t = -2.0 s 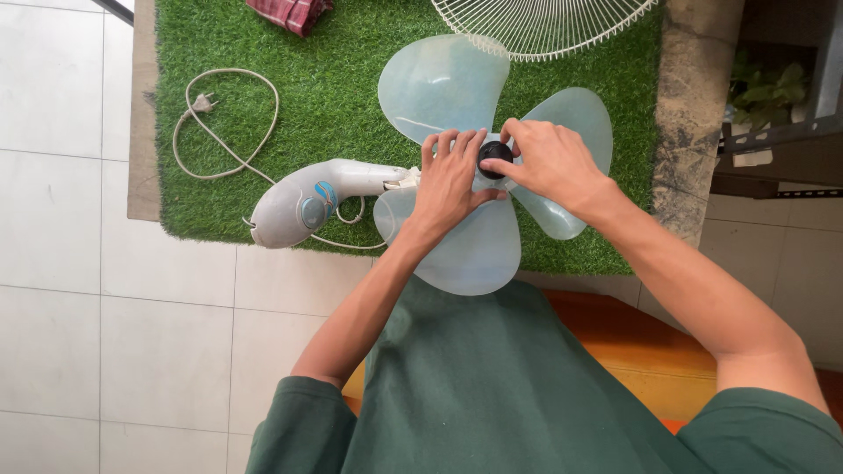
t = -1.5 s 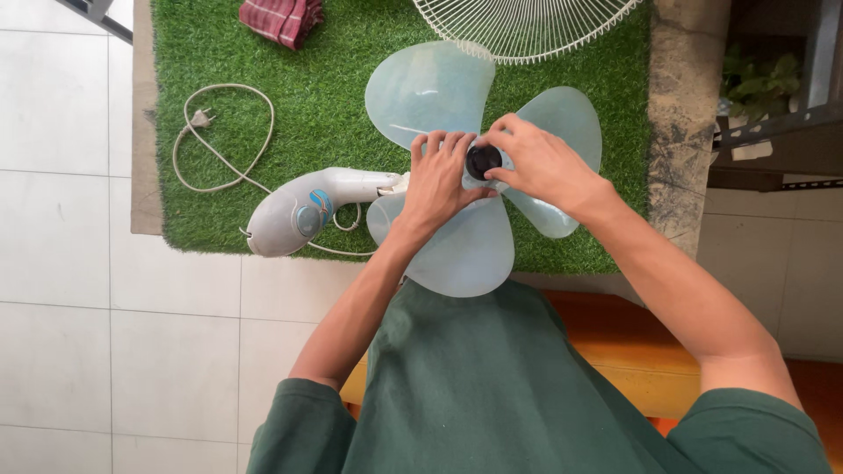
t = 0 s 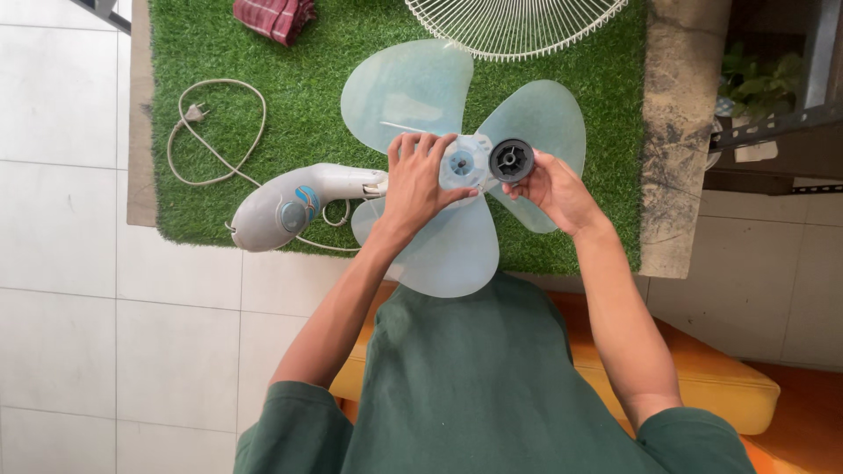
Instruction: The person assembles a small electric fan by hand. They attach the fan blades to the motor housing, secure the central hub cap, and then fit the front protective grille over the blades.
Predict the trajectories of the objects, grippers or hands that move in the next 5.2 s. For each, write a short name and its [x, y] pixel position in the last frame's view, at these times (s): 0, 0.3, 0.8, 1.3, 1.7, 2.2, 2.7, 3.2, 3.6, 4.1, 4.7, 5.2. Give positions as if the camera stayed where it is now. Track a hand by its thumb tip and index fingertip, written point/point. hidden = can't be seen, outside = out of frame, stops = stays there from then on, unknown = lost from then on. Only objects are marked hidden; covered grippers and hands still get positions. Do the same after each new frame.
black round hub cap: [511, 161] [496, 165] [474, 156] [464, 163] [468, 162] [472, 163] [471, 165] [467, 168] stops
left hand: [473, 194]/[452, 135] [472, 196]/[450, 133] [478, 191]/[446, 136] [489, 194]/[445, 146] [479, 194]/[447, 152] [480, 195]/[447, 154] [477, 193]/[456, 139] [476, 195]/[455, 141] [472, 198]/[453, 149] [472, 200]/[453, 147] [470, 199]/[451, 142] [470, 198]/[451, 138]
right hand: [535, 150]/[508, 159] [519, 156]/[495, 152] [484, 168]/[474, 137] [475, 179]/[455, 153] [475, 177]/[464, 154] [461, 172]/[487, 151] [471, 180]/[475, 153] [483, 184]/[463, 166] [481, 186]/[458, 168] [474, 185]/[467, 153] [486, 170]/[461, 172] [463, 185]/[462, 149]

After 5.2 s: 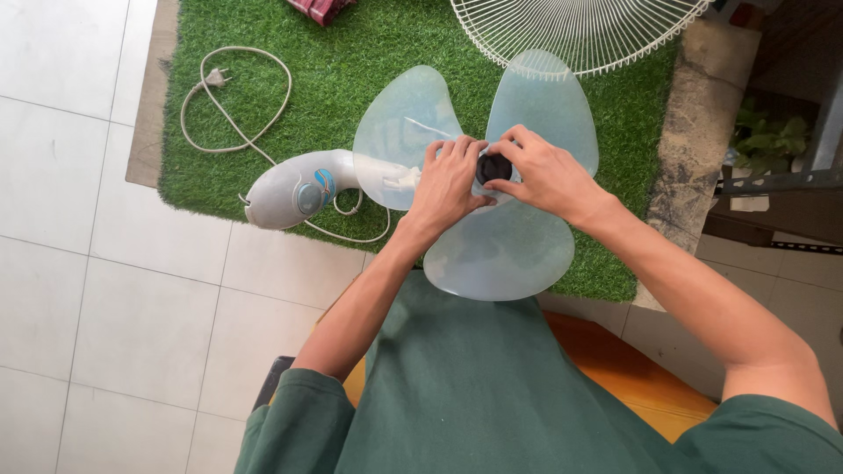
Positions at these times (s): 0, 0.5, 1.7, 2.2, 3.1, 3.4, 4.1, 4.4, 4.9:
left hand: [492, 203]/[483, 142] [498, 194]/[490, 145] [505, 189]/[475, 150] [492, 194]/[498, 136] [492, 197]/[495, 138] [499, 194]/[495, 151] [495, 201]/[499, 145] [490, 198]/[497, 149] [498, 188]/[485, 154]
right hand: [491, 189]/[494, 154] [506, 189]/[491, 159] [501, 165]/[498, 150] [500, 158]/[510, 138] [500, 165]/[505, 140] [503, 172]/[506, 151] [499, 171]/[504, 146] [501, 181]/[508, 162] [496, 178]/[497, 156]

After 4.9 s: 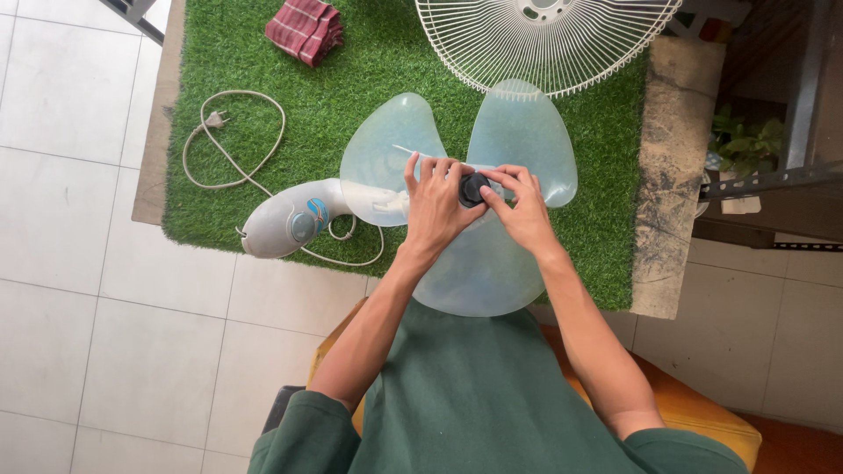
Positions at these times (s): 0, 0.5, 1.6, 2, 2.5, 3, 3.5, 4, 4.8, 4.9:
left hand: [483, 203]/[468, 171] [484, 216]/[466, 170] [484, 219]/[455, 175] [477, 216]/[487, 172] [492, 200]/[470, 174] [499, 191]/[461, 172] [483, 221]/[493, 181] [491, 215]/[477, 176] [501, 200]/[450, 179] [494, 201]/[449, 177]
right hand: [482, 194]/[482, 172] [481, 188]/[484, 173] [494, 208]/[492, 183] [492, 208]/[493, 181] [495, 207]/[491, 183] [496, 208]/[499, 178] [488, 213]/[498, 183] [496, 212]/[490, 190] [514, 197]/[496, 187] [498, 204]/[493, 188]

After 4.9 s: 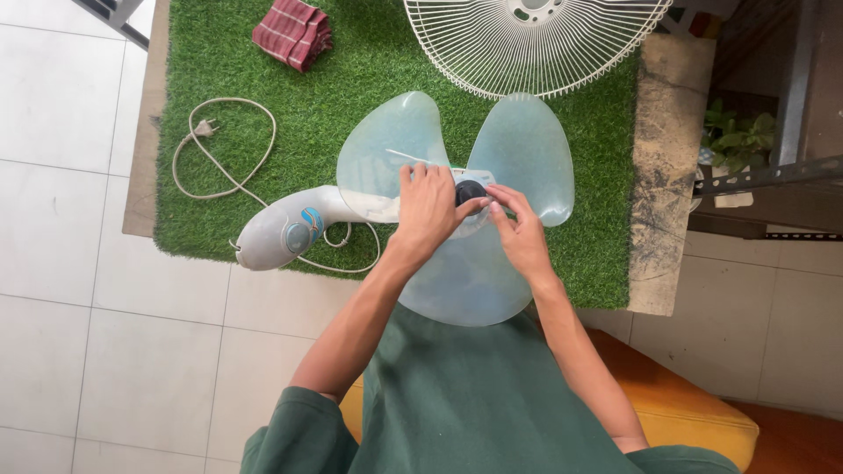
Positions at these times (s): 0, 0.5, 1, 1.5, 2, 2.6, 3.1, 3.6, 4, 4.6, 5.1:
left hand: [489, 202]/[443, 180] [466, 226]/[480, 177] [475, 219]/[466, 182] [470, 219]/[473, 169] [480, 217]/[459, 179] [469, 222]/[457, 186] [465, 219]/[464, 175] [471, 216]/[451, 185] [469, 219]/[450, 175] [466, 219]/[451, 178] [464, 217]/[464, 172]
right hand: [493, 205]/[487, 189] [483, 214]/[486, 187] [484, 212]/[485, 188] [486, 208]/[487, 183] [485, 208]/[486, 185] [489, 203]/[489, 186] [477, 211]/[485, 179] [481, 208]/[486, 180] [486, 203]/[490, 186] [485, 201]/[485, 181] [474, 210]/[486, 183]

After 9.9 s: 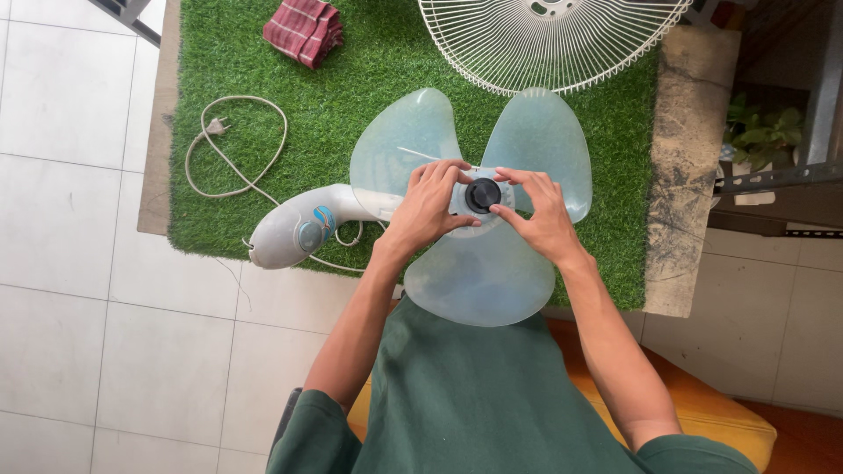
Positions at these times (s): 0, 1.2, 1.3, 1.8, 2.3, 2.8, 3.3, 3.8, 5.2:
left hand: [478, 227]/[466, 180] [479, 228]/[468, 164] [479, 227]/[467, 163] [478, 224]/[468, 164] [481, 226]/[481, 167] [484, 216]/[482, 173] [482, 229]/[473, 181] [497, 266]/[471, 205] [462, 208]/[478, 180]
right hand: [490, 213]/[498, 171] [491, 181]/[487, 179] [484, 182]/[477, 181] [469, 214]/[475, 203] [485, 214]/[486, 185] [494, 210]/[499, 181] [492, 215]/[500, 174] [505, 202]/[507, 186] [483, 213]/[497, 178]

